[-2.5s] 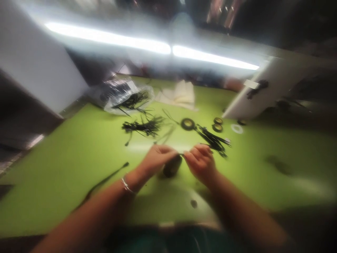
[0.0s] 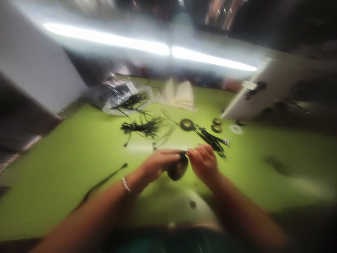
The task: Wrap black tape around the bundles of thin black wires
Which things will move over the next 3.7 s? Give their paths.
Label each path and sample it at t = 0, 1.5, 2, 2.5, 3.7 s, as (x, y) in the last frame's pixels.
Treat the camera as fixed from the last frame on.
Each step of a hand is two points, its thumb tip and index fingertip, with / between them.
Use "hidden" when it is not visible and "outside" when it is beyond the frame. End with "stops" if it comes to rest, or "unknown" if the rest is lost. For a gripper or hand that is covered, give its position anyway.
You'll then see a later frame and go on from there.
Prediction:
black tape roll: (178, 168) (168, 172) hidden hidden (171, 173)
thin black wire bundle with white connector: (186, 153) (180, 158) (181, 186) (182, 225) (183, 150)
left hand: (181, 157)/(185, 155) (181, 161)/(181, 160) unknown
right hand: (188, 154)/(186, 152) (182, 160)/(189, 167) (177, 246)/(194, 252) (200, 223)/(210, 235) (185, 153)/(180, 143)

